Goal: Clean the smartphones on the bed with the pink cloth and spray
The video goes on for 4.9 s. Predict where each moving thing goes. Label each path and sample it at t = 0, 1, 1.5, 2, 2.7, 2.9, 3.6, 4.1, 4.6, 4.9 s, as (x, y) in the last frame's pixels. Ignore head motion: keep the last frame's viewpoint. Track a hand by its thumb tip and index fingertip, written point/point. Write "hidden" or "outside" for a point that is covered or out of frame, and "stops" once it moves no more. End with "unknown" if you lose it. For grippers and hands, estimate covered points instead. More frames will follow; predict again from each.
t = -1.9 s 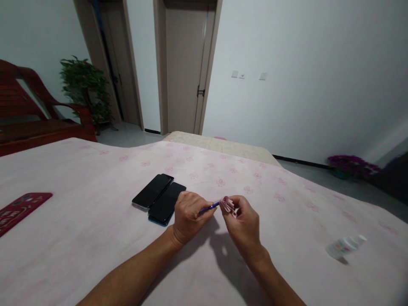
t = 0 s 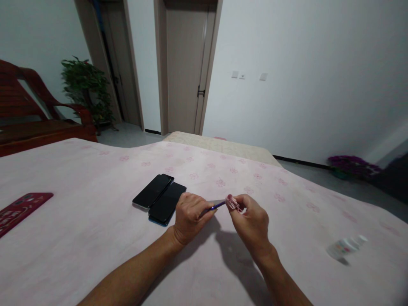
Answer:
small pink cloth: (233, 203) (237, 200) (236, 201) (238, 197) (224, 201) (211, 208) (216, 210) (224, 205) (230, 210) (218, 215)
left hand: (215, 207)/(213, 208) (215, 204)/(212, 206) (215, 204)/(212, 206) (211, 200)/(209, 202) (208, 195)/(206, 197) (207, 194)/(205, 196) (204, 191)/(202, 193) (206, 194)/(204, 194) (214, 219)/(214, 216) (214, 234)/(212, 233)
right hand: (228, 198)/(232, 204) (230, 196)/(234, 199) (229, 196)/(233, 201) (230, 194)/(230, 196) (227, 204)/(221, 197) (217, 210)/(211, 208) (221, 210)/(218, 213) (221, 204)/(220, 208) (229, 214)/(229, 217) (222, 217)/(221, 220)

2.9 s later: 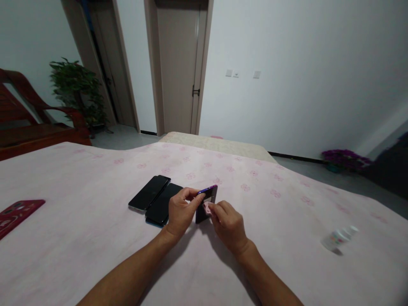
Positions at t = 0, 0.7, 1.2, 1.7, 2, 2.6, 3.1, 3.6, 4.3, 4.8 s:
purple-edged smartphone: (205, 205) (204, 202) (206, 205) (209, 209) (208, 213) (204, 211) (205, 210) (202, 208) (204, 208) (205, 211)
small pink cloth: (208, 207) (213, 208) (220, 203) (226, 208) (215, 214) (211, 213) (214, 210) (213, 212) (214, 208) (213, 206)
left hand: (202, 193)/(201, 196) (199, 190)/(198, 192) (201, 194)/(200, 194) (210, 218)/(211, 215) (211, 233)/(209, 232) (198, 221)/(195, 223) (206, 233)/(205, 212) (201, 223)/(198, 201) (198, 205)/(199, 203) (203, 209)/(203, 210)
right hand: (213, 209)/(207, 207) (217, 209)/(215, 211) (217, 202)/(216, 206) (225, 212)/(226, 215) (219, 215)/(218, 218) (216, 216)/(213, 218) (214, 209)/(214, 213) (210, 209)/(211, 214) (212, 204)/(212, 209) (217, 206)/(211, 202)

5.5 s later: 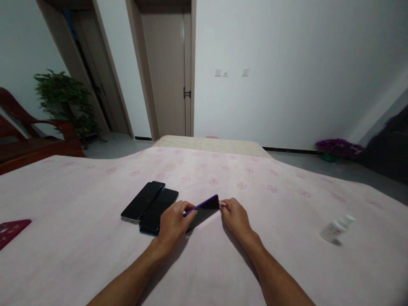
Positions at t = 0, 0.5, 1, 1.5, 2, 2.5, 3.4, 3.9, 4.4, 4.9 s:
purple-edged smartphone: (203, 212) (205, 223) (204, 226) (207, 217) (209, 213) (210, 211) (208, 215) (209, 206) (206, 211) (207, 209)
small pink cloth: (222, 205) (210, 210) (201, 205) (205, 224) (211, 222) (205, 227) (226, 207) (232, 198) (212, 208) (214, 207)
left hand: (194, 210)/(194, 211) (203, 238)/(202, 216) (200, 246)/(201, 220) (204, 236)/(203, 222) (206, 231)/(204, 216) (193, 211)/(204, 204) (193, 221)/(198, 207) (202, 213)/(196, 216) (199, 216)/(197, 216) (200, 217)/(199, 215)
right hand: (224, 203)/(219, 204) (217, 212)/(210, 210) (205, 206)/(200, 207) (211, 225)/(203, 226) (217, 224)/(210, 225) (212, 230)/(204, 233) (226, 207)/(221, 207) (231, 198)/(227, 197) (218, 210)/(209, 204) (219, 210)/(210, 203)

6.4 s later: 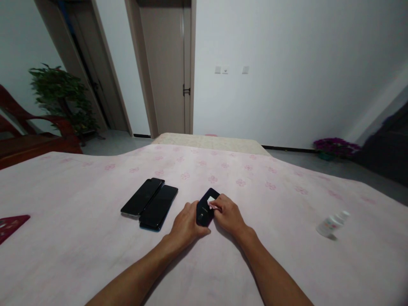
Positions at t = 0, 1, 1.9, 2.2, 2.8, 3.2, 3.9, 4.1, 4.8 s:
small pink cloth: (214, 206) (209, 210) (221, 202) (207, 214) (205, 205) (223, 195) (224, 200) (229, 193) (202, 214)
left hand: (206, 229)/(202, 208) (204, 225)/(200, 207) (204, 227)/(199, 213) (204, 223)/(200, 214) (201, 211)/(199, 212) (201, 212)/(199, 212) (198, 209)/(199, 213) (197, 206)/(199, 213) (195, 202)/(198, 211)
right hand: (217, 208)/(210, 207) (215, 211)/(209, 213) (224, 204)/(219, 205) (213, 214)/(207, 214) (215, 208)/(205, 201) (227, 197)/(218, 190) (224, 197)/(221, 199) (228, 193)/(225, 192) (209, 217)/(200, 217)

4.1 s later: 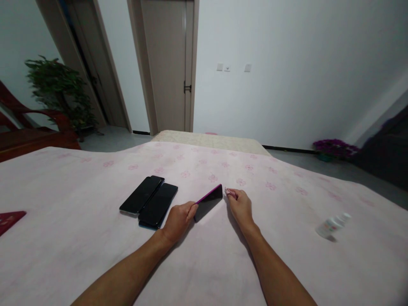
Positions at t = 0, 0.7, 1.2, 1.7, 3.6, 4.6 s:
purple-edged smartphone: (207, 203) (207, 203) (208, 203) (212, 209) (210, 222) (211, 214)
small pink cloth: (229, 192) (202, 214) (198, 219) (234, 191) (223, 193) (218, 202)
left hand: (197, 205)/(199, 212) (196, 201)/(198, 210) (196, 202)/(199, 210) (196, 201)/(199, 207) (202, 219)/(203, 205) (207, 232)/(205, 219)
right hand: (228, 192)/(225, 191) (209, 216)/(201, 217) (205, 221)/(195, 220) (231, 190)/(233, 188) (221, 194)/(219, 193) (223, 203)/(217, 203)

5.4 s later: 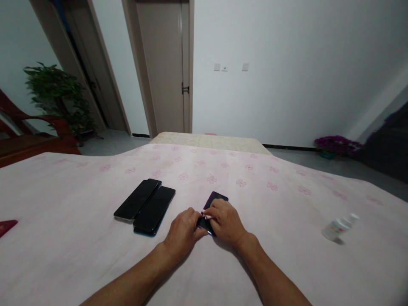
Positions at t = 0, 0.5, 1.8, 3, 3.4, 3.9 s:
purple-edged smartphone: (211, 213) (212, 214) (210, 205) (206, 204) (206, 204) (201, 202)
small pink cloth: (205, 215) (211, 215) (220, 196) hidden (223, 191) (220, 192)
left hand: (206, 229)/(202, 223) (210, 235)/(205, 220) (202, 217)/(205, 214) (194, 212)/(198, 210) (194, 213)/(199, 211) (193, 203)/(192, 196)
right hand: (212, 215)/(205, 216) (217, 214)/(212, 217) (225, 200)/(217, 194) unknown

